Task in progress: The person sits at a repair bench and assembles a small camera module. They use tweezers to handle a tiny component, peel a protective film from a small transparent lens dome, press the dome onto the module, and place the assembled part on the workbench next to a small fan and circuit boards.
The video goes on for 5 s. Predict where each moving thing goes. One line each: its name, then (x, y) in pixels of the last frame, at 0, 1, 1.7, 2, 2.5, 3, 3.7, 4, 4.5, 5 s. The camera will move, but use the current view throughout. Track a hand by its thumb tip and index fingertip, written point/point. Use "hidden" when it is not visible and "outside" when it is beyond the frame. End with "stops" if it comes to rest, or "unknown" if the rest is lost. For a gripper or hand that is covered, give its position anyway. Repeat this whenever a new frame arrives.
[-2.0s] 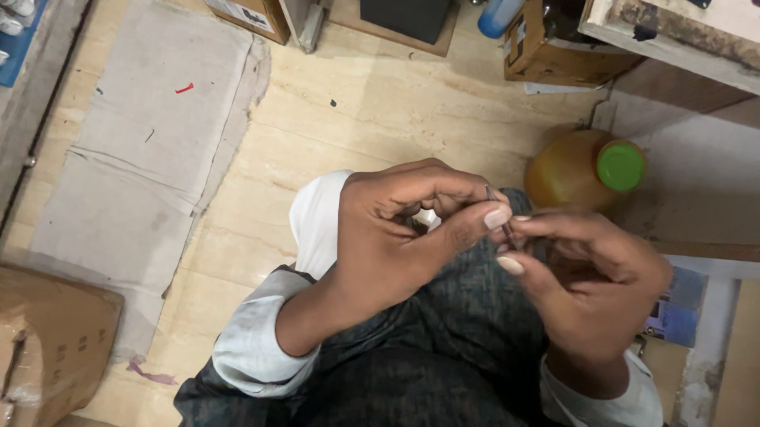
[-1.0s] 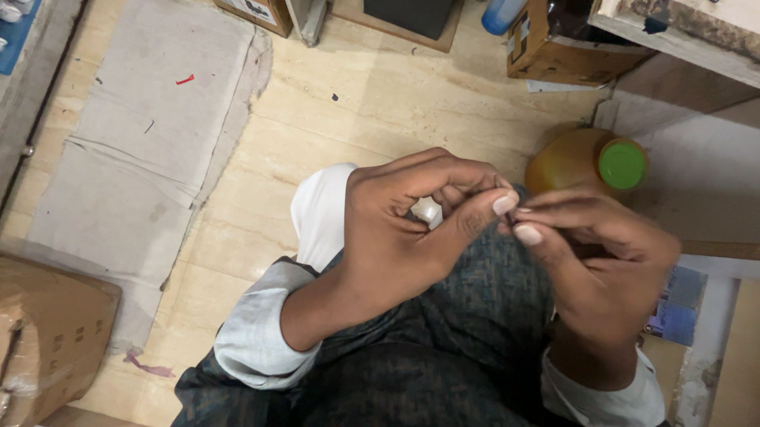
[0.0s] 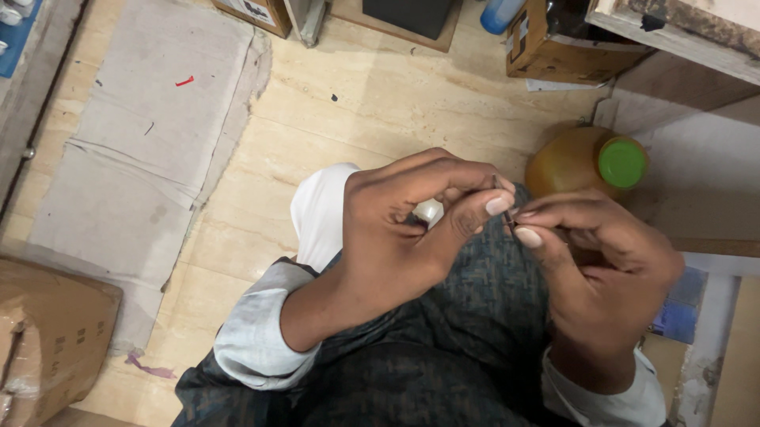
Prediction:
silver metal tweezers: (508, 216) (431, 118) (441, 129) (395, 89) (350, 46) (515, 113) (414, 157) (427, 197) (454, 232) (438, 215)
left hand: (499, 199)/(500, 187) (414, 99)/(417, 93) (404, 74)/(423, 67) (348, 28)/(370, 20) (323, 38)/(314, 8) (474, 49)/(488, 42) (366, 128)/(367, 111) (400, 162)/(410, 149) (394, 165)/(414, 150) (388, 187)/(392, 166)
right hand: (523, 222)/(533, 216) (455, 140)/(470, 142) (448, 118)/(447, 117) (382, 117)/(379, 113) (396, 111)/(383, 115) (535, 72)/(534, 75) (455, 240)/(456, 240) (540, 204)/(539, 210) (422, 226)/(414, 211) (430, 319)/(439, 314)

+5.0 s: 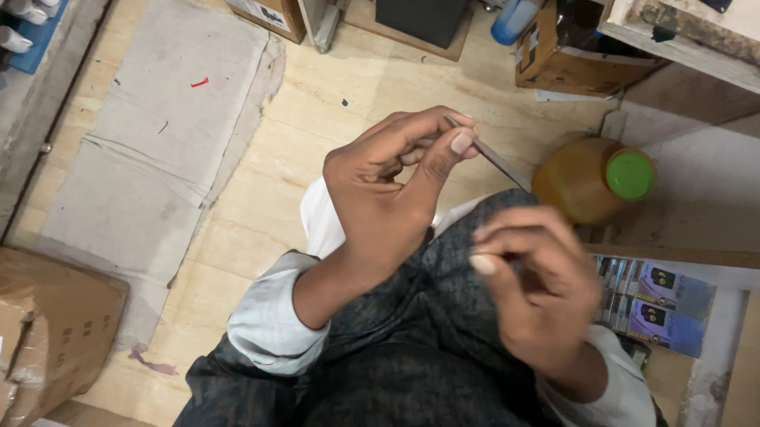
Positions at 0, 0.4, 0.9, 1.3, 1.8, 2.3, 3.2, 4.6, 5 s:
silver metal tweezers: (496, 160) (511, 212) (495, 187) (527, 213) (512, 194) (517, 194) (512, 250) outside outside
left hand: (461, 137)/(461, 124) (482, 165)/(494, 152) (441, 153)/(448, 132) (502, 176)/(507, 165) (444, 153)/(457, 133) (484, 168)/(487, 151) (474, 201)/(483, 187) unknown
right hand: (480, 252)/(486, 250) (635, 183)/(638, 185) (455, 262)/(459, 258) (662, 248)/(671, 246) (486, 266)/(488, 262) (675, 256)/(686, 262) (705, 236)/(712, 240) outside outside

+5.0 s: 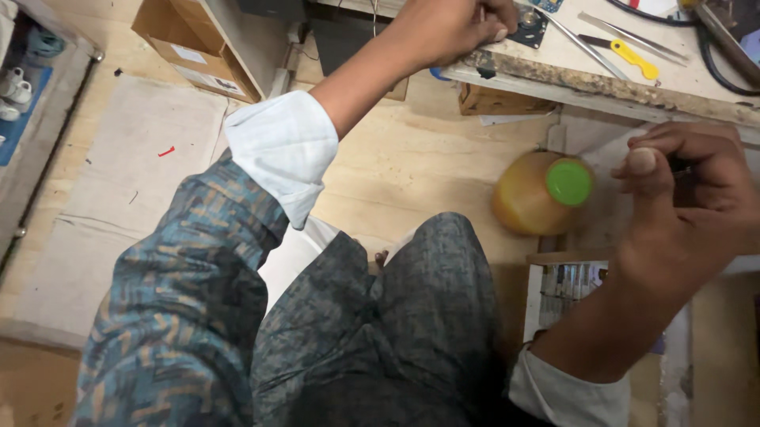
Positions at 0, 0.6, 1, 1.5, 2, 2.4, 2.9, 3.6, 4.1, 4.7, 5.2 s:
tiny white and red module frame: hidden hidden (451, 57) (387, 198) (371, 191) (351, 156) (366, 155) (413, 208) (423, 220) stops
left hand: (517, 26)/(523, 17) (489, 6)/(492, 8) (441, 56)/(436, 53) (372, 200)/(376, 189) (363, 190)/(367, 180) (343, 149)/(349, 143) (357, 151)/(363, 133) (396, 203)/(403, 192) (410, 209)/(420, 206) (413, 212)/(423, 215) (410, 212)/(417, 212)
right hand: (638, 146)/(645, 160) (587, 120)/(599, 134) (546, 158)/(556, 159) (460, 227)/(480, 219) (451, 214)/(459, 215) (504, 145)/(502, 130) (477, 171)/(480, 178) (466, 198)/(473, 200) (492, 181)/(500, 181) (513, 171)/(520, 179) (508, 180)/(510, 183)

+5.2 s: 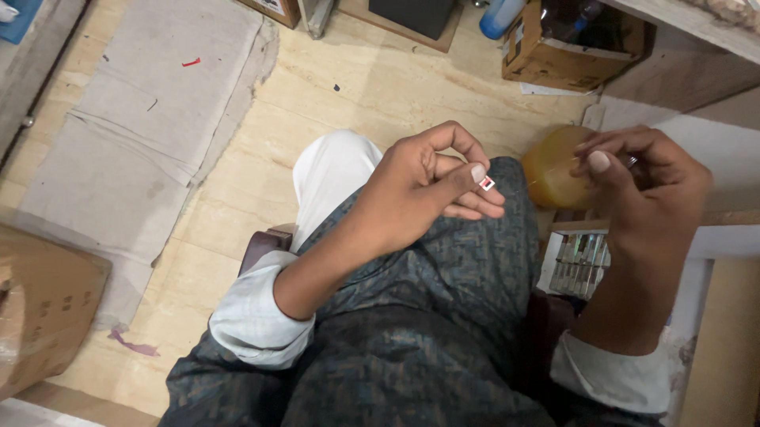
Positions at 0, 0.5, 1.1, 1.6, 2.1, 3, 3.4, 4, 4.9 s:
tiny white and red module frame: (487, 183) (471, 176) (472, 179) (475, 182) (482, 173) (485, 183) (480, 168) (482, 164) (497, 163)
left hand: (476, 167)/(482, 169) (463, 165)/(462, 164) (466, 170)/(463, 166) (466, 172)/(468, 166) (471, 164)/(473, 156) (479, 166)/(479, 152) (469, 151)/(466, 131) (473, 157)/(478, 138) (481, 167)/(491, 147)
right hand: (595, 150)/(594, 154) (609, 201)/(621, 179) (489, 212)/(506, 174) (504, 195)/(514, 194) (545, 187)/(551, 189) (566, 180)/(553, 183) (556, 192)/(543, 192) (539, 189)/(533, 186) (539, 165)/(531, 166)

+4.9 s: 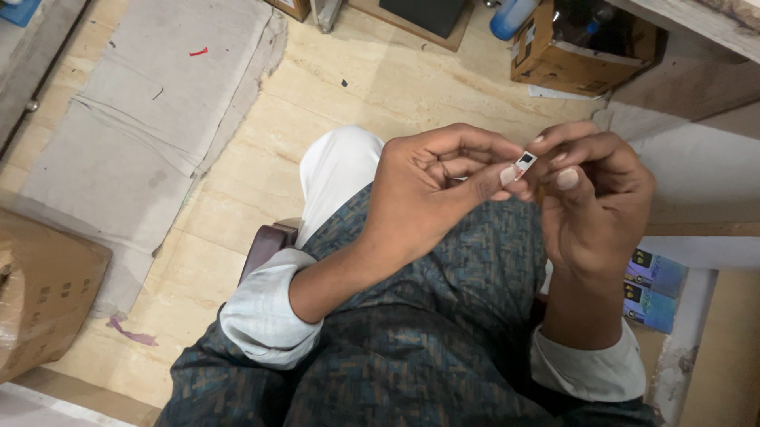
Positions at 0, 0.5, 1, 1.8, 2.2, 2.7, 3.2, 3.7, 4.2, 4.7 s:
tiny white and red module frame: (522, 165) (526, 166) (524, 169) (526, 169) (523, 175) (533, 187) (520, 164) (527, 198) (513, 181) (509, 170)
left hand: (506, 169)/(516, 149) (507, 174)/(517, 152) (513, 175)/(514, 147) (515, 178)/(515, 150) (513, 179)/(514, 155) (516, 194)/(516, 178) (511, 171)/(505, 156) (514, 205)/(518, 186) (498, 188)/(500, 169) (495, 176)/(489, 163)
right hand: (566, 169)/(556, 170) (577, 163)/(566, 161) (567, 167)/(567, 162) (564, 175)/(569, 176) (568, 171)/(571, 172) (553, 164)/(559, 166) (529, 195)/(544, 182) (534, 180)/(547, 169) (529, 209)/(537, 194) (502, 200)/(508, 185)

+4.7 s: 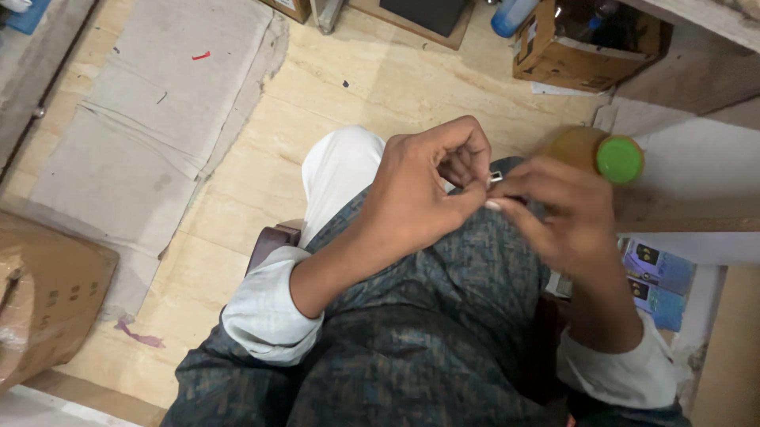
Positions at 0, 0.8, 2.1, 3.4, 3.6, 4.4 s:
tiny white and red module frame: (494, 178) (495, 187) (504, 208) (514, 214) (515, 207) (519, 176)
left hand: (482, 183)/(475, 172) (484, 191)/(476, 178) (493, 210)/(488, 192) (507, 215)/(491, 191) (503, 209)/(483, 189) (504, 184)/(523, 151)
right hand: (491, 204)/(496, 190) (499, 220)/(504, 206) (511, 206)/(510, 191) (519, 199)/(520, 185) (520, 195)/(513, 190) (555, 182)/(528, 182)

